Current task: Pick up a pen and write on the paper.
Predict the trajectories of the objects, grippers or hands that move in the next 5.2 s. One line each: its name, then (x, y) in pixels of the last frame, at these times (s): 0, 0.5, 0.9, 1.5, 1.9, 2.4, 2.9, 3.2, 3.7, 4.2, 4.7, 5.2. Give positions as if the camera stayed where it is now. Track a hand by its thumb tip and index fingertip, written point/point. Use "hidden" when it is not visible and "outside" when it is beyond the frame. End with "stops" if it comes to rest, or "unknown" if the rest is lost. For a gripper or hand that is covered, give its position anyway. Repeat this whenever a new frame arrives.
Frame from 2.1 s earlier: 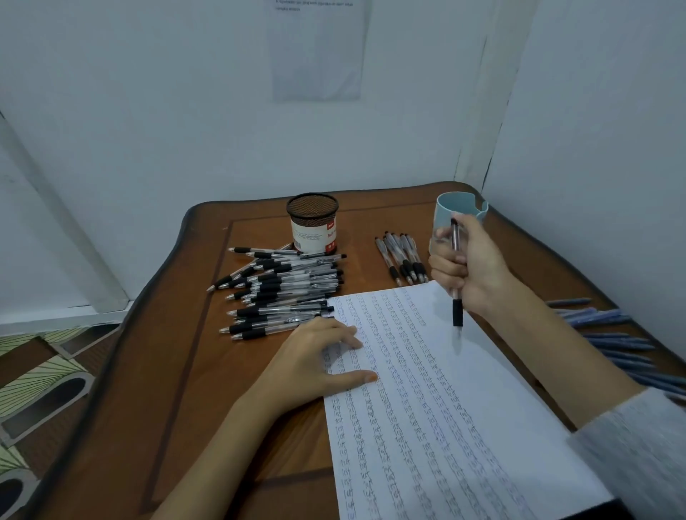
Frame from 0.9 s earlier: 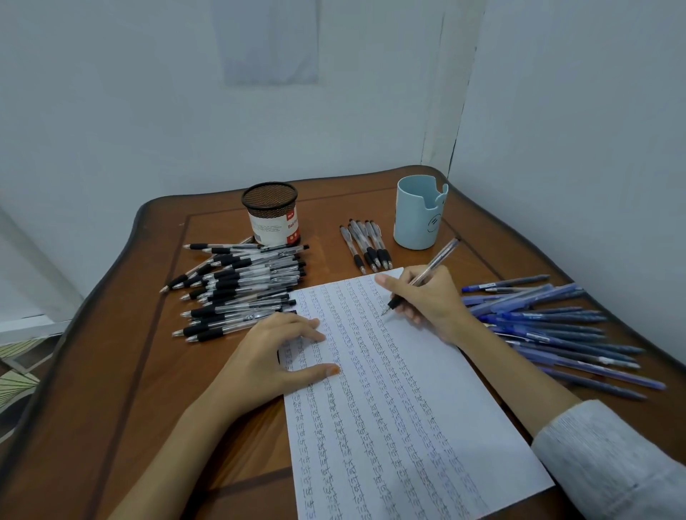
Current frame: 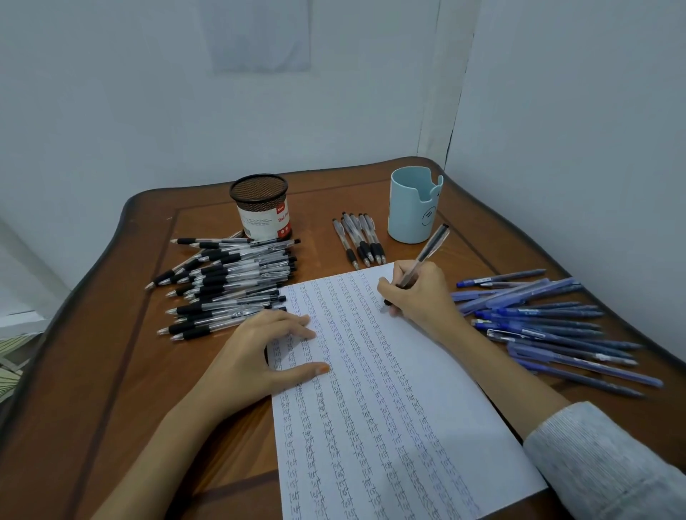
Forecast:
clear click pen with black grip: (418, 265) (415, 268) (416, 267) (417, 266) (424, 263) (411, 277) (404, 278) (377, 232) (369, 236) hidden hidden hidden
clear click pen with black grip: (262, 247) (262, 247) (262, 247) (262, 247) (262, 247) (262, 247) (262, 247) (262, 247) (262, 247) (262, 247) (297, 216) (413, 266)
right hand: (382, 282)/(395, 292) (383, 285)/(395, 293) (384, 286)/(397, 294) (385, 285)/(396, 292) (399, 247)/(395, 267) (397, 242)/(388, 255) (392, 250)/(385, 258) (372, 229)/(372, 223) (360, 222)/(361, 226) (291, 247)/(282, 229) (310, 189)/(310, 191) (408, 200)/(387, 214)

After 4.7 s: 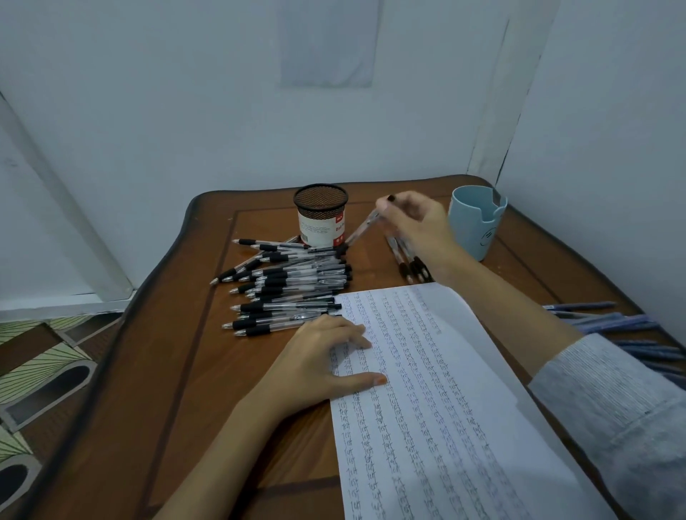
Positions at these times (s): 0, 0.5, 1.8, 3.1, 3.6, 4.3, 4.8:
clear click pen with black grip: (363, 227) (483, 287) (484, 294) (491, 295) (487, 295) (473, 298) (476, 297)
right hand: (379, 203)/(378, 205) (478, 220)/(460, 233) (446, 304)/(460, 316) (449, 306)/(462, 318) (449, 305)/(463, 316) (462, 271)/(444, 272) (470, 269)/(448, 287)

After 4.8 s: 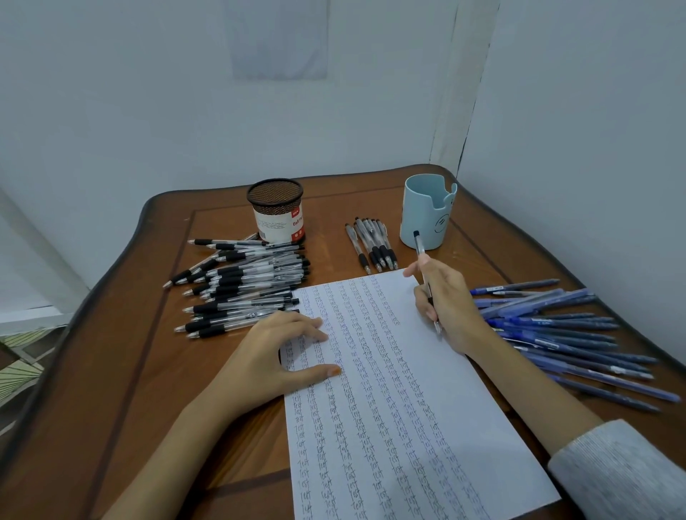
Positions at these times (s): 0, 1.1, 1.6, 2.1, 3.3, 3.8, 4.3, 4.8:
clear click pen with black grip: (428, 283) (373, 240) hidden hidden hidden hidden hidden hidden
clear click pen with black grip: hidden hidden (263, 262) (358, 227) (437, 274) (433, 279) (432, 281) (439, 281)
right hand: (421, 255)/(402, 274) (353, 240)/(360, 237) (299, 263)/(294, 254) (386, 178)/(372, 183) (391, 268)/(407, 293) (403, 296)/(414, 305) stops

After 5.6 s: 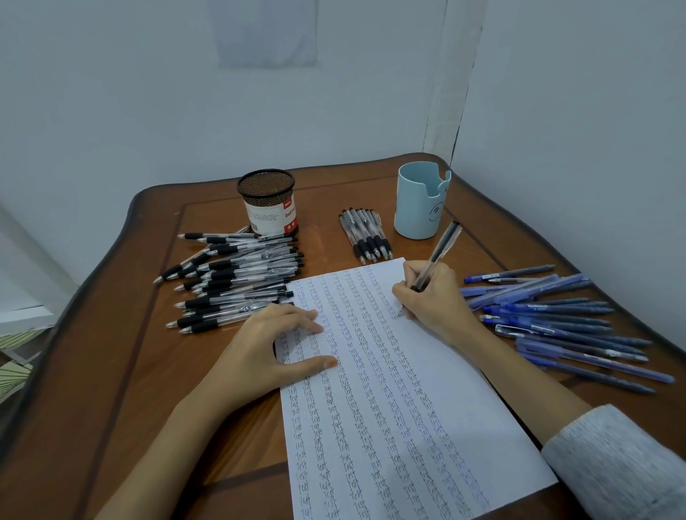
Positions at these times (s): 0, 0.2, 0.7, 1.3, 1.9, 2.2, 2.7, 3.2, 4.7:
clear click pen with black grip: (430, 269) (436, 262) (426, 271) (416, 274) (368, 212) (367, 227) stops
clear click pen with black grip: hidden hidden hidden hidden hidden hidden (260, 262) (284, 249) (438, 272)
right hand: (398, 286)/(412, 292) (397, 264)/(411, 283) (401, 250)/(396, 244) (410, 247)/(393, 267) (367, 218)/(372, 220) (360, 228)/(374, 229) (300, 254)/(301, 252) (320, 233)/(317, 232) (386, 273)/(406, 292)

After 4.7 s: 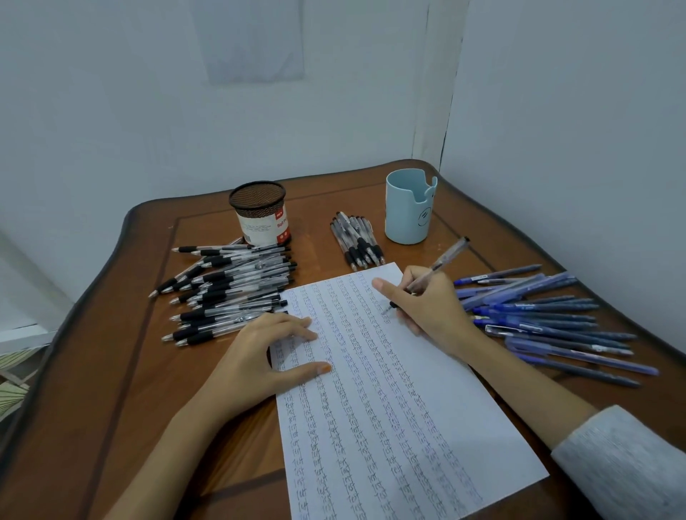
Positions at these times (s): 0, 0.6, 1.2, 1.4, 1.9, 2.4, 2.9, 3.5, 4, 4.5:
clear click pen with black grip: (427, 276) (423, 278) (423, 279) (427, 280) (425, 279) (430, 275) (415, 289) (412, 287) (344, 238) hidden
right hand: (376, 279)/(397, 296) (387, 293)/(401, 303) (389, 296)/(404, 304) (394, 296)/(408, 304) (394, 297)/(409, 303) (401, 263)/(404, 286) (395, 264)/(385, 267) (394, 263)/(378, 270) (335, 238)/(340, 236) (305, 247)/(306, 244)

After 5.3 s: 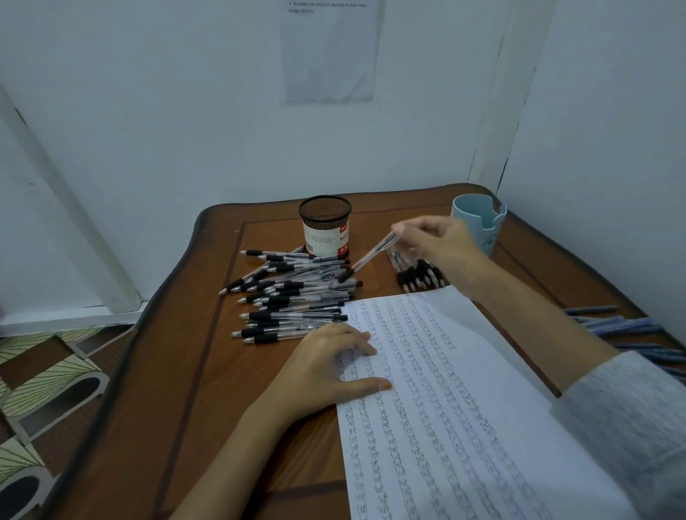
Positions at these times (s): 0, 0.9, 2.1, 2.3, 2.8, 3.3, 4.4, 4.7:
clear click pen with black grip: (368, 258) (487, 342) (494, 315) (494, 314) (501, 314) (496, 312) (484, 323) (475, 321)
right hand: (395, 230)/(390, 230) (470, 294)/(430, 304) (453, 323)/(473, 339) (455, 326)/(474, 340) (459, 324)/(475, 337) (458, 326)/(477, 337) (470, 289)/(450, 290) (467, 297)/(447, 294)

